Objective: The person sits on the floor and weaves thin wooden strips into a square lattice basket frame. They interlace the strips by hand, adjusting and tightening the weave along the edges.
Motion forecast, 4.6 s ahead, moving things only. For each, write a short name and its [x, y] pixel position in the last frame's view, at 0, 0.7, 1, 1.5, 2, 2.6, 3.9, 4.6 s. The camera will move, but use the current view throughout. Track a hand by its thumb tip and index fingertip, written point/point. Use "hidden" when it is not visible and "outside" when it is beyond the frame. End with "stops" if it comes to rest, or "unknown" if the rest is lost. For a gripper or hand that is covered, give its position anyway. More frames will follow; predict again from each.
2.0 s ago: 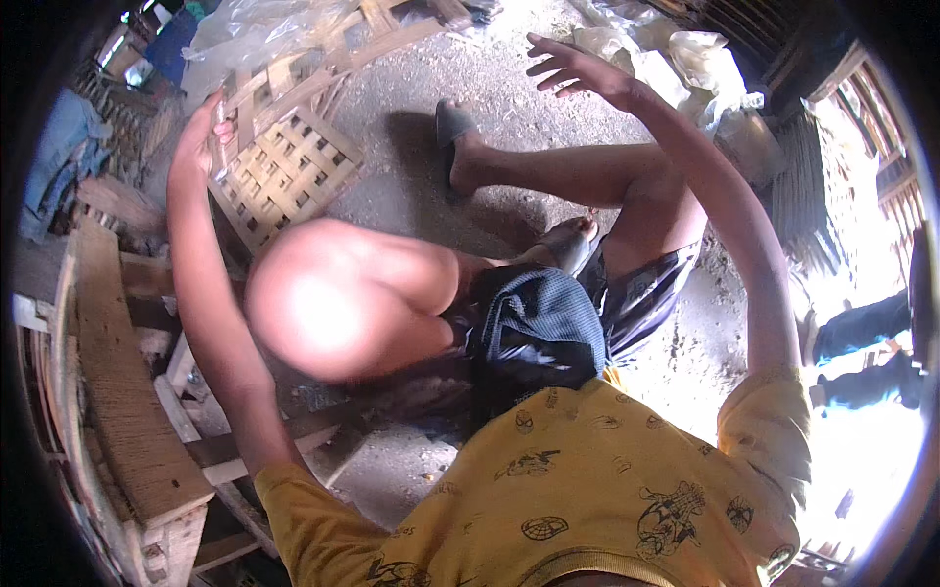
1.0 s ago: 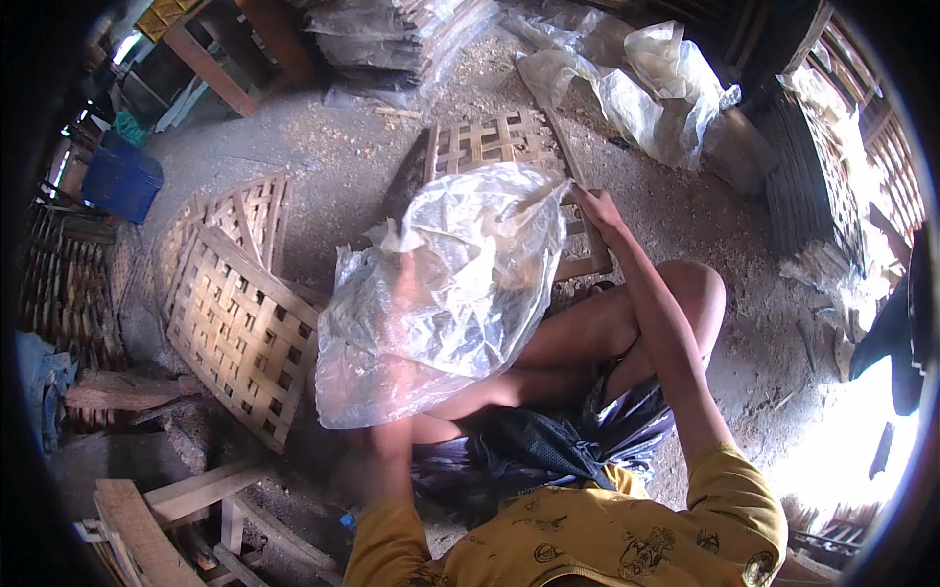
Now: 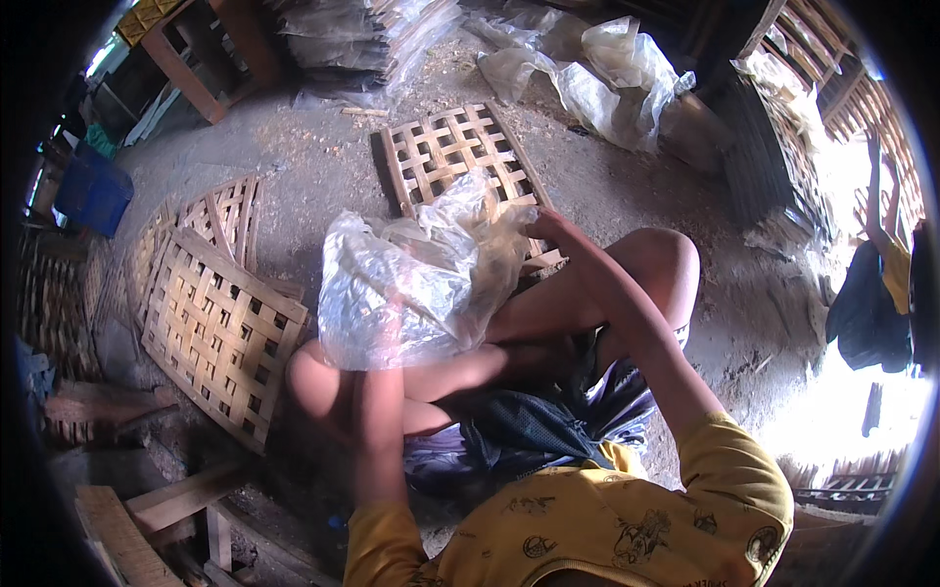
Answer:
woven wooden lattice panel: [463, 179] [463, 179] [503, 191] [471, 190] [500, 207] [484, 201] [437, 163] [381, 210]
clear plastic bag: [419, 276] [495, 285] [667, 178] [628, 194] stops
left hand: [433, 213]/[438, 213] [468, 256]/[475, 254] [497, 259]/[483, 256] [466, 284]/[458, 262] [472, 290]/[464, 276] [458, 287]/[446, 276] [363, 233]/[375, 213] [265, 294]/[295, 247]
right hand: [503, 228]/[509, 214] [604, 174]/[612, 170] [714, 175]/[731, 183] [550, 196]/[556, 164] [536, 247]/[540, 238] [722, 287]/[725, 279] [675, 170]/[676, 169] [528, 188]/[532, 182]

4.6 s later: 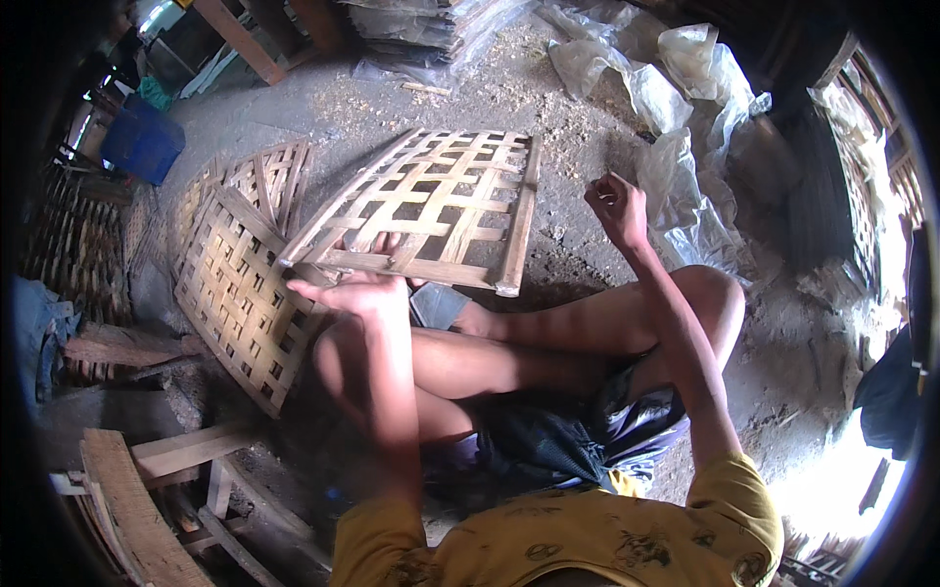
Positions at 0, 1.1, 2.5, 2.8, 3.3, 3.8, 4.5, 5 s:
woven wooden lattice panel: [429, 198] [445, 173] stops
left hand: [299, 268]/[338, 223] [418, 266]/[390, 245] [406, 275]/[375, 248] [409, 276]/[378, 246] [409, 276]/[379, 243] stops
right hand: [589, 194]/[594, 188] [549, 170]/[547, 165] [529, 177]/[520, 171] [520, 196]/[512, 189] [520, 192]/[514, 184] [527, 183]/[521, 174] [518, 203]/[509, 196] [530, 227]/[526, 220]

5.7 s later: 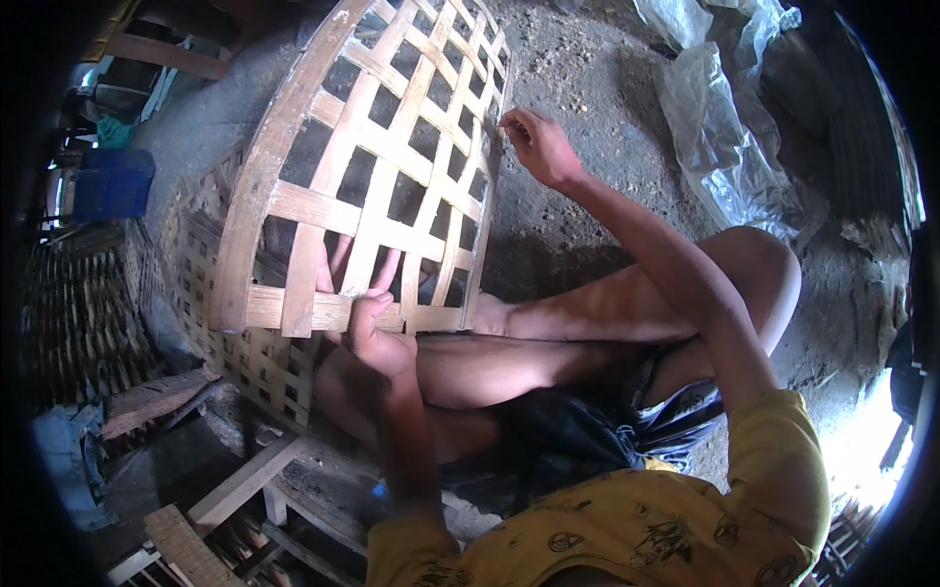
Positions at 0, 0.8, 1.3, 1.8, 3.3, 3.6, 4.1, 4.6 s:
woven wooden lattice panel: [382, 161] [390, 159] [390, 161] [415, 168] [475, 82] [440, 118] [431, 116] [450, 110]
left hand: [384, 305]/[341, 254] [388, 308]/[345, 248] [317, 284]/[276, 230] [246, 243]/[252, 184] [266, 240]/[325, 193] [290, 265]/[337, 218] [288, 274]/[338, 228] [296, 272]/[342, 235]
right hand: [511, 127]/[503, 123] [514, 134]/[505, 126] [548, 105]/[538, 99] [657, 117]/[646, 98] [617, 134]/[622, 121] [570, 175]/[566, 167] [576, 172]/[567, 164] [575, 183]/[567, 179]

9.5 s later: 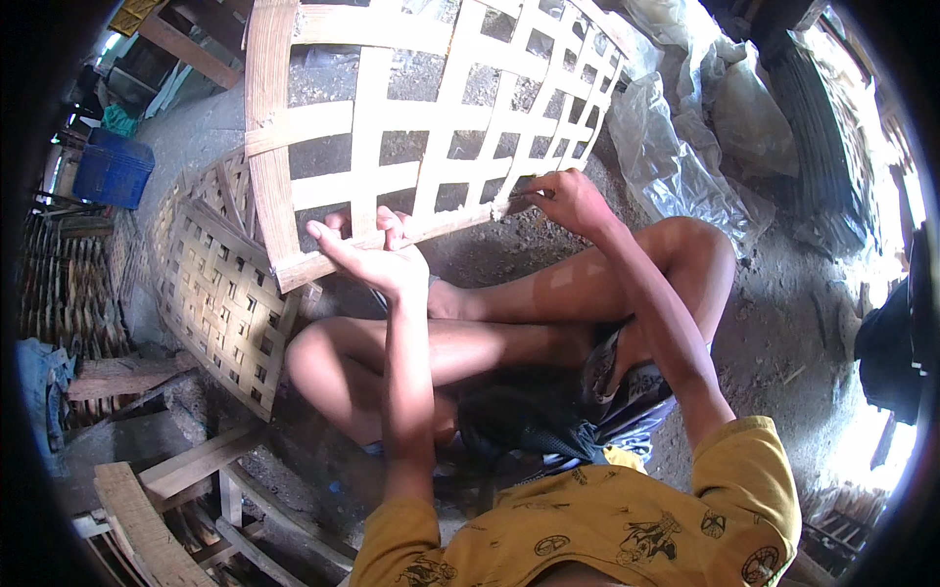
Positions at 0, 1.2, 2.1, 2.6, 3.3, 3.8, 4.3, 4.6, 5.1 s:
right hand: [532, 198]/[522, 189] [553, 181]/[558, 184] [531, 195]/[531, 189] [544, 192]/[539, 183] [554, 189]/[555, 188] [528, 192]/[533, 189] [540, 194]/[536, 200] [543, 191]/[541, 188] [524, 187]/[534, 190]

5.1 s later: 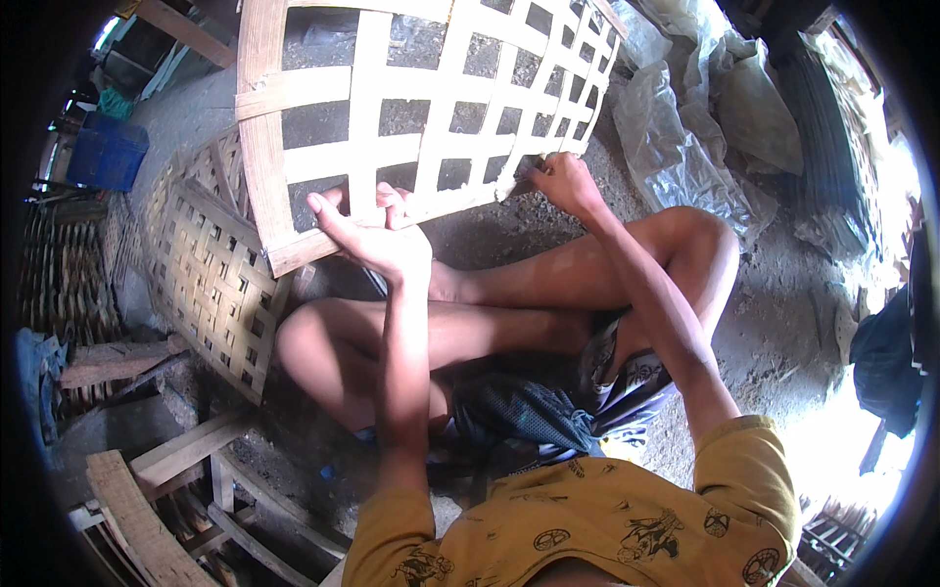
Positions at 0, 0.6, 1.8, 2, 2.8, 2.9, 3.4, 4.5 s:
right hand: [529, 169]/[540, 172] [565, 171]/[564, 175] [558, 171]/[550, 168] [553, 174]/[547, 171] [556, 167]/[547, 165] [553, 167]/[543, 164] [559, 162]/[552, 160] [550, 168]/[549, 168]

